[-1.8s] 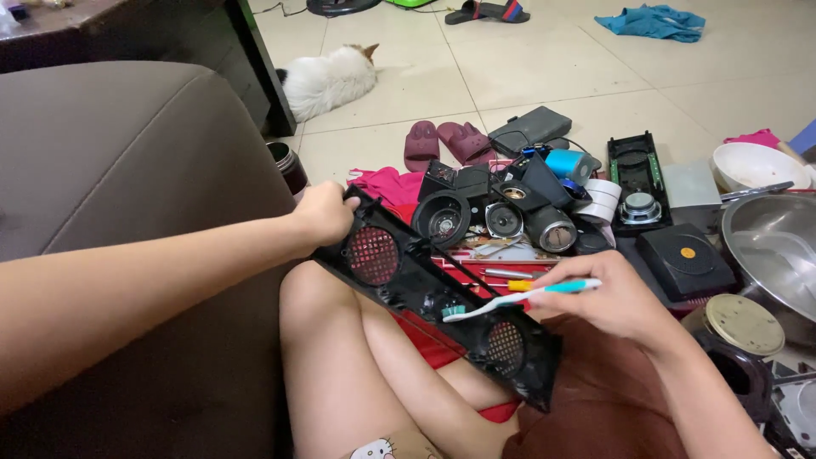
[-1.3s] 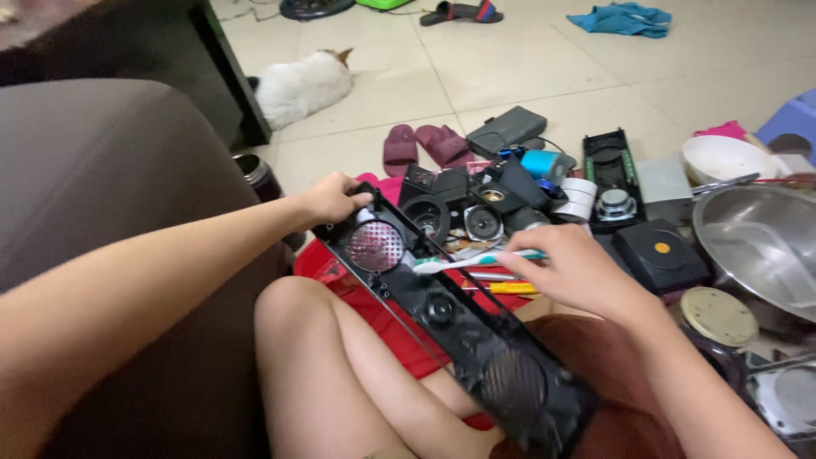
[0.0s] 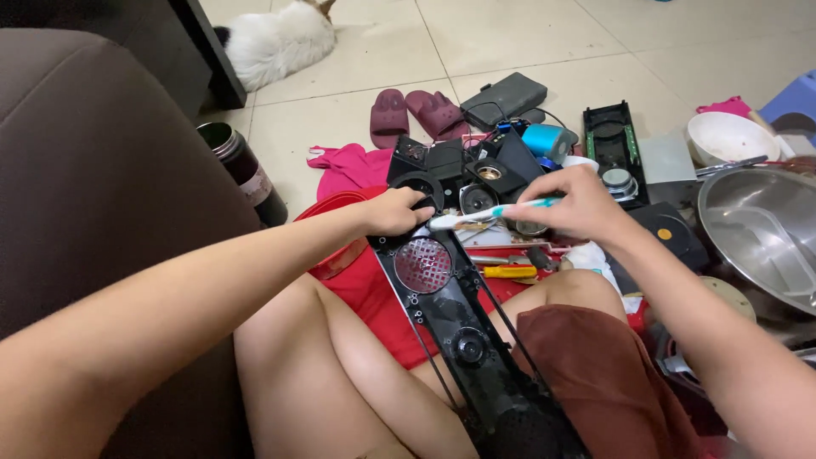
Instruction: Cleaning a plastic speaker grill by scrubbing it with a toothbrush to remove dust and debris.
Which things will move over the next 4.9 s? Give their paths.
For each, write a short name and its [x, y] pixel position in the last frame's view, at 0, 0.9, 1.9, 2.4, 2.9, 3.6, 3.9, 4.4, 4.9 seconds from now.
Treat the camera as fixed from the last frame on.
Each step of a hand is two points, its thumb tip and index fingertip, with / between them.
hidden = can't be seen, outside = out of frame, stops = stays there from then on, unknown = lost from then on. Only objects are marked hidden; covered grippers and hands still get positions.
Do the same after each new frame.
black plastic speaker grill: [468, 342] [445, 332] [429, 341] [431, 339] [435, 341] [423, 347] [431, 346] stops
white and teal toothbrush: [497, 213] [449, 228] [435, 216] [433, 217] [443, 214] [439, 226] [443, 223] [439, 250] [438, 242]
left hand: [437, 211]/[430, 215] [357, 208]/[383, 194] [315, 227]/[348, 203] [317, 224]/[350, 204] [322, 227]/[355, 205] [295, 239]/[322, 213] [314, 240]/[351, 209] [318, 244]/[359, 214] [309, 242]/[345, 218]
right hand: [512, 217]/[521, 213] [461, 222]/[468, 225] [445, 212]/[449, 214] [443, 211]/[445, 213] [456, 210]/[458, 208] [449, 223]/[454, 223] [454, 221]/[462, 221] [449, 245]/[457, 243] [449, 239]/[459, 239]

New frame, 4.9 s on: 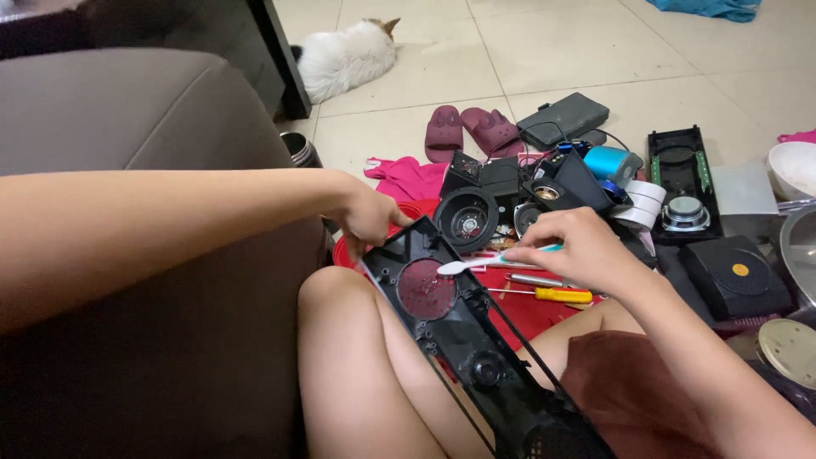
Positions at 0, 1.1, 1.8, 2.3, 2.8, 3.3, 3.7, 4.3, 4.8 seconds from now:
black plastic speaker grill: [483, 365] [492, 367] [486, 372] [488, 373] [485, 380] [482, 376] [492, 374] [486, 382] [493, 385]
white and teal toothbrush: [501, 259] [520, 255] [513, 273] [512, 266] [517, 294] [507, 294] [515, 277] [519, 265] [524, 258]
left hand: [375, 246]/[408, 226] [394, 253]/[425, 246] [383, 256]/[412, 247] [380, 262]/[404, 242] [384, 263]/[404, 260] [381, 260]/[401, 259] [382, 261]/[399, 262] [365, 266]/[384, 269] [363, 252]/[387, 268]
right hand: [513, 257]/[522, 258] [533, 255]/[547, 261] [526, 270]/[535, 277] [528, 265]/[536, 264] [535, 298]/[538, 292] [523, 298]/[523, 292] [532, 283]/[534, 279] [540, 270]/[538, 267] [540, 265]/[545, 258]

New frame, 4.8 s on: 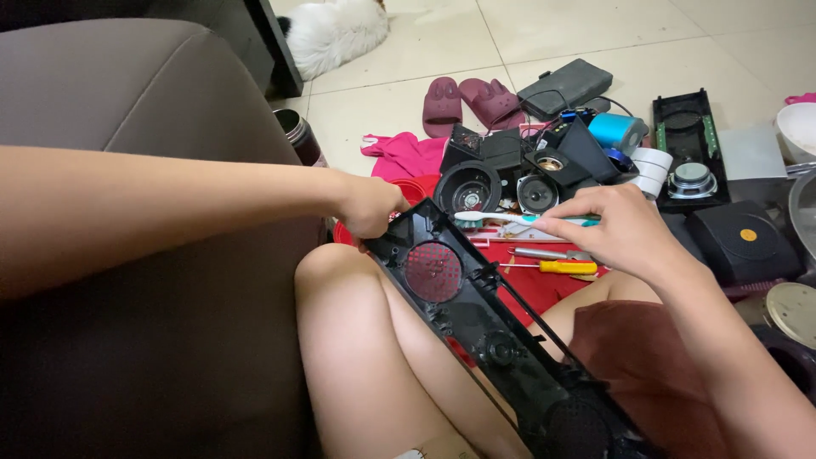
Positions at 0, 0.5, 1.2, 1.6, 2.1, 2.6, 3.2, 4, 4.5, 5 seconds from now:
black plastic speaker grill: [497, 347] [506, 342] [509, 352] [509, 353] [507, 353] [506, 358] stops
white and teal toothbrush: [528, 219] [539, 206] [535, 245] [529, 263] [533, 245] [529, 239] [525, 249] stops
left hand: [363, 219]/[388, 236] [387, 214]/[406, 226] [407, 232]/[418, 237] [408, 234]/[420, 237] [405, 234]/[418, 242] [387, 236]/[406, 237] [394, 238]/[409, 241] [398, 237]/[410, 239] [377, 247]/[402, 239] [391, 241]/[407, 243]
right hand: [543, 226]/[549, 218] [557, 215]/[566, 208] [553, 248]/[555, 245] [546, 265]/[552, 261] [552, 250]/[554, 244] [550, 243]/[550, 235] [545, 254]/[546, 248] [544, 255]/[548, 247] [542, 253]/[546, 245] [539, 256]/[541, 250]

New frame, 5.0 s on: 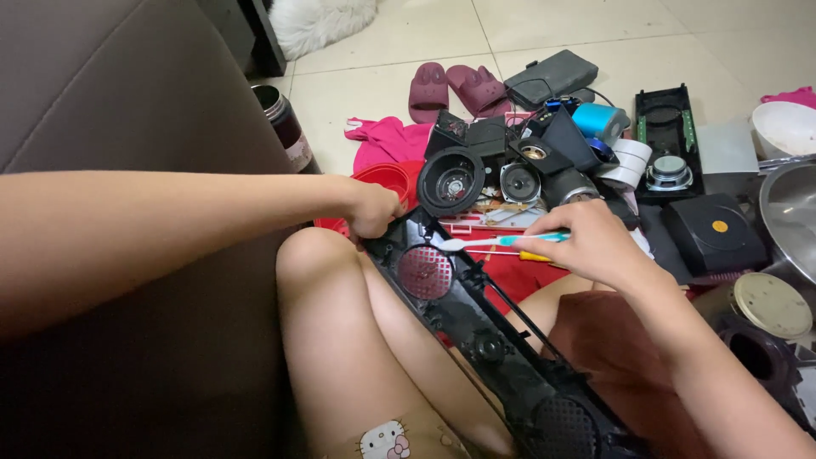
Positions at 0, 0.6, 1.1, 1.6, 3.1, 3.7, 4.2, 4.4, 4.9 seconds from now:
black plastic speaker grill: [488, 347] [492, 345] [491, 350] [489, 348] [473, 371] [472, 368] [477, 359] [476, 361] [481, 374]
white and teal toothbrush: [505, 241] [503, 247] [502, 243] [496, 254] [470, 286] [516, 272] [515, 266] [525, 247] [550, 289]
left hand: [377, 229]/[393, 232] [383, 230]/[399, 230] [377, 230]/[398, 233] [382, 228]/[397, 230] [323, 290]/[351, 263] [341, 299]/[356, 269] [315, 288]/[335, 266] [318, 290]/[339, 271] [339, 273]/[358, 255]
right hand: [523, 245]/[525, 239] [524, 254]/[525, 247] [524, 251]/[524, 242] [518, 259]/[518, 253] [477, 320]/[480, 287] [521, 275]/[525, 271] [513, 264]/[524, 267] [525, 241]/[528, 247] [544, 274]/[547, 292]

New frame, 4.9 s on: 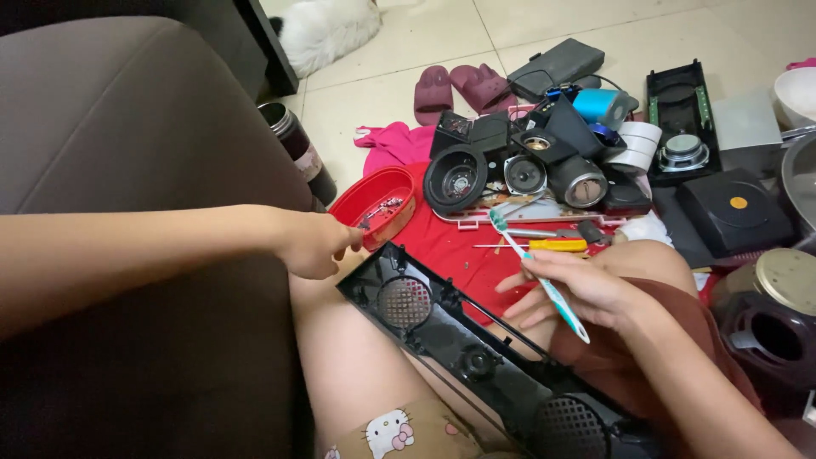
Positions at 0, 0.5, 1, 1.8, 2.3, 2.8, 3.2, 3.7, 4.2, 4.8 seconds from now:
white and teal toothbrush: [539, 275] [560, 269] [570, 261] [551, 259] [548, 266] [545, 273] [553, 269] [557, 275] [563, 267] [554, 270]
left hand: [333, 269]/[352, 253] [310, 281]/[329, 267] [304, 276]/[330, 260] [323, 271]/[344, 273] [311, 280]/[329, 279] [300, 283]/[314, 274] [304, 283]/[316, 276] [330, 279]/[337, 275] [316, 280]/[326, 274] [303, 285]/[315, 277]
right hand: [532, 260]/[536, 278] [551, 249]/[555, 270] [561, 245]/[545, 252] [546, 253]/[538, 262] [542, 263]/[532, 268] [540, 264]/[532, 275] [547, 259]/[538, 272] [550, 262]/[538, 274] [558, 259]/[544, 268] [547, 263]/[537, 273]

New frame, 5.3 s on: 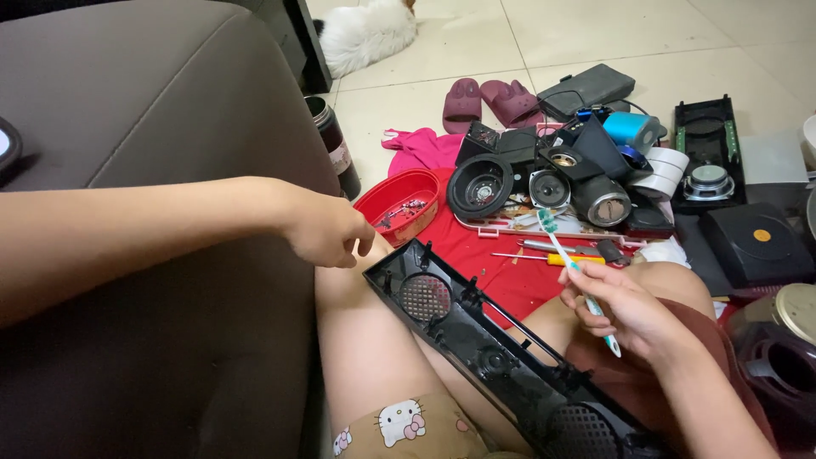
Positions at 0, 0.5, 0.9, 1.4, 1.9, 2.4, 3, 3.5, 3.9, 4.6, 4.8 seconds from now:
white and teal toothbrush: [579, 279] [586, 280] [550, 298] [521, 311] [532, 295] [528, 298] [533, 309] [533, 307] [532, 296] [533, 300] [548, 299]
left hand: [347, 263]/[353, 255] [351, 260]/[356, 252] [390, 274]/[380, 268] [375, 266]/[363, 258] [372, 262]/[365, 251] [372, 263]/[358, 253] [371, 295]/[359, 282] [382, 273]/[369, 260] [386, 284]/[368, 270] [390, 293]/[381, 278] [391, 290]/[384, 275]
right hand: [574, 272]/[563, 282] [580, 271]/[567, 282] [553, 305]/[549, 311] [529, 322]/[519, 321] [543, 304]/[535, 305] [536, 306]/[529, 305] [540, 319]/[534, 310] [538, 313]/[532, 307] [540, 305]/[530, 297] [541, 310]/[535, 301] [558, 311]/[554, 298]

